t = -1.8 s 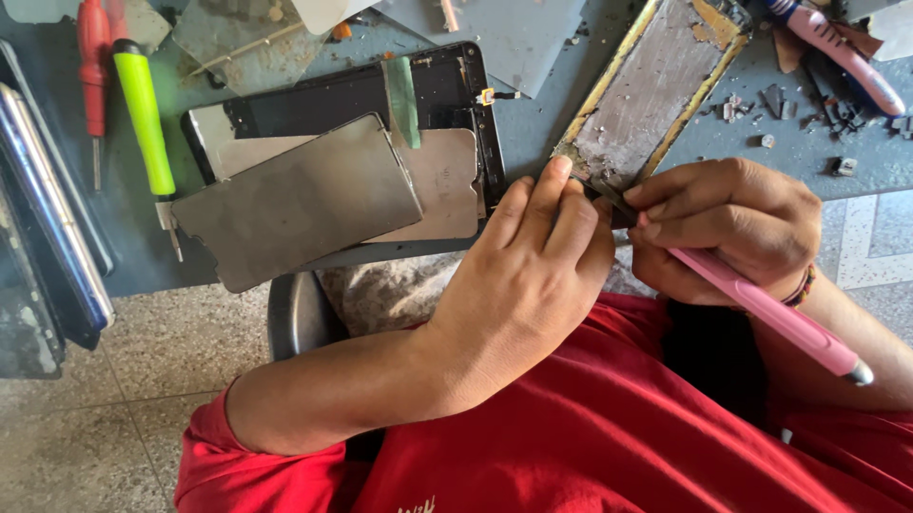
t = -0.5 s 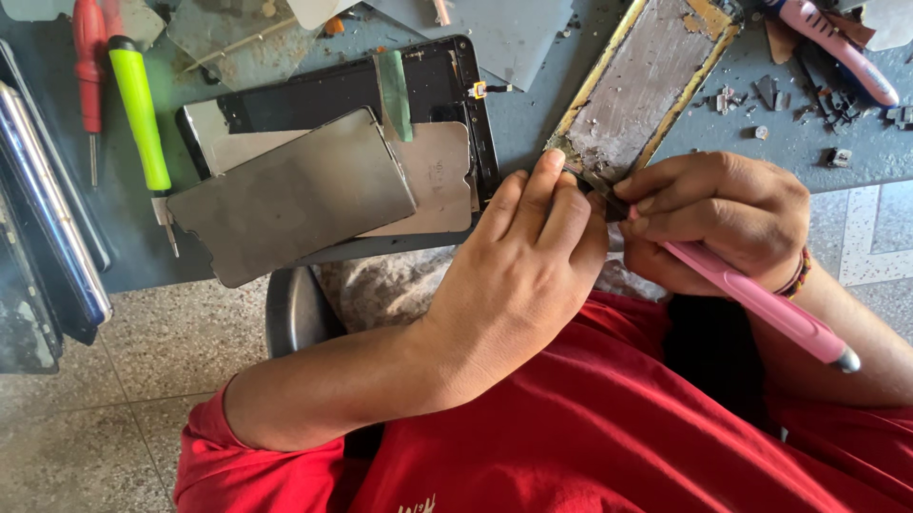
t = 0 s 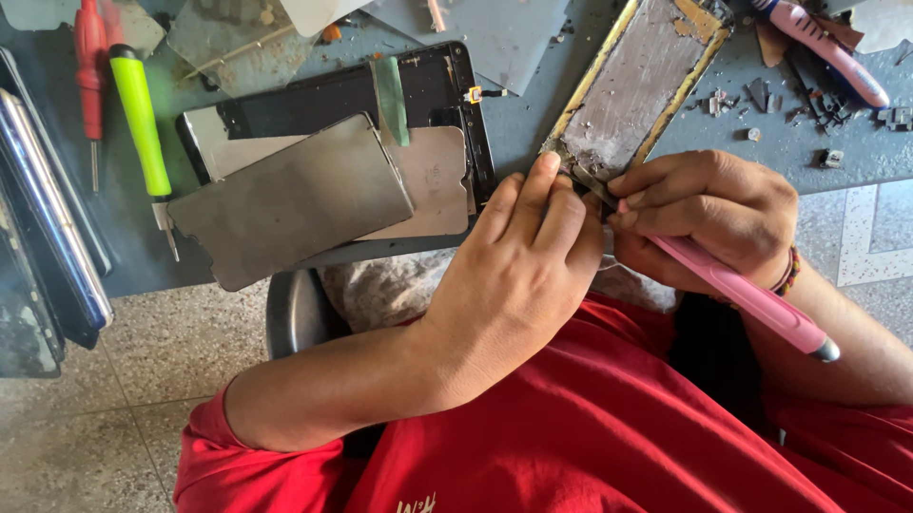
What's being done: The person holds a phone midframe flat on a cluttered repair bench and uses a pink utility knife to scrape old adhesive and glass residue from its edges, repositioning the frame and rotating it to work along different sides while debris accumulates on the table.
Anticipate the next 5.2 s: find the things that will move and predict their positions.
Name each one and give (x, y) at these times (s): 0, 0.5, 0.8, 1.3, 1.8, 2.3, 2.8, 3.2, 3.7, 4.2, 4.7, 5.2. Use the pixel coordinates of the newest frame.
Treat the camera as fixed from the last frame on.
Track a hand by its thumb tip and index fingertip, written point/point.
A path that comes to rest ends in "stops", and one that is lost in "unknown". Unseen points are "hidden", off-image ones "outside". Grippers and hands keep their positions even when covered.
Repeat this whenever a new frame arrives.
pink utility knife: (719, 275) (734, 295) (733, 305) (714, 290) (707, 282) (707, 280) (661, 248) (636, 207) (640, 216) (619, 217) (660, 203) (657, 222)
yellow-edged metal phone midframe: (633, 86) (637, 94) (632, 100) (632, 94) (635, 92) (631, 93) (631, 84) (639, 75) (642, 68) (640, 67) (652, 52) (647, 61)
left hand: (575, 243)/(573, 205) (571, 252)/(573, 212) (565, 260)/(568, 217) (568, 255)/(569, 218) (570, 253)/(571, 216) (567, 248)/(574, 210) (570, 247)/(576, 205) (570, 243)/(582, 201) (570, 243)/(577, 197) (570, 245)/(574, 194) (582, 230)/(582, 195) (579, 239)/(583, 201)
right hand: (605, 225)/(635, 222) (610, 235)/(639, 236) (605, 244)/(631, 243) (601, 241)/(630, 241) (597, 230)/(629, 232) (602, 219)/(629, 221) (605, 197)/(621, 155) (588, 166)/(592, 130) (585, 181)/(584, 142) (588, 166)/(593, 153) (606, 147)/(619, 128) (599, 172)/(610, 149)

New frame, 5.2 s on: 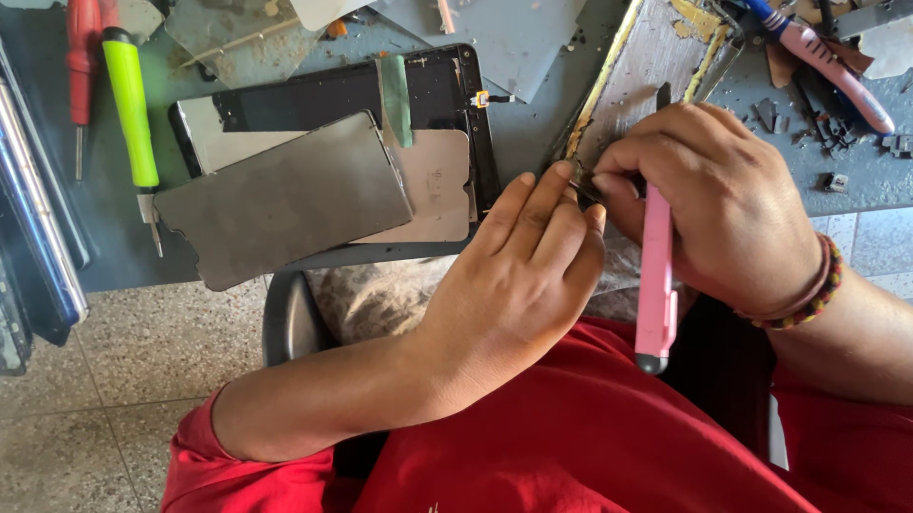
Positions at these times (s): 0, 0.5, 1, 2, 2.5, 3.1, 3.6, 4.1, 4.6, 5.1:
pink utility knife: (658, 239) (652, 239) (636, 229) (700, 218) (650, 219) (681, 166) (760, 217) (652, 224) (683, 171) (663, 226)
yellow-edged metal phone midframe: (653, 77) (651, 75) (651, 72) (619, 65) stops
right hand: (601, 186)/(614, 163) (597, 194)/(601, 157) (598, 180)/(608, 164) (625, 147)/(624, 122) (598, 159)/(611, 138) (651, 100)/(663, 95) (693, 141)/(695, 121) (612, 165)/(619, 146) (668, 114)/(672, 109) (614, 175)/(614, 146)

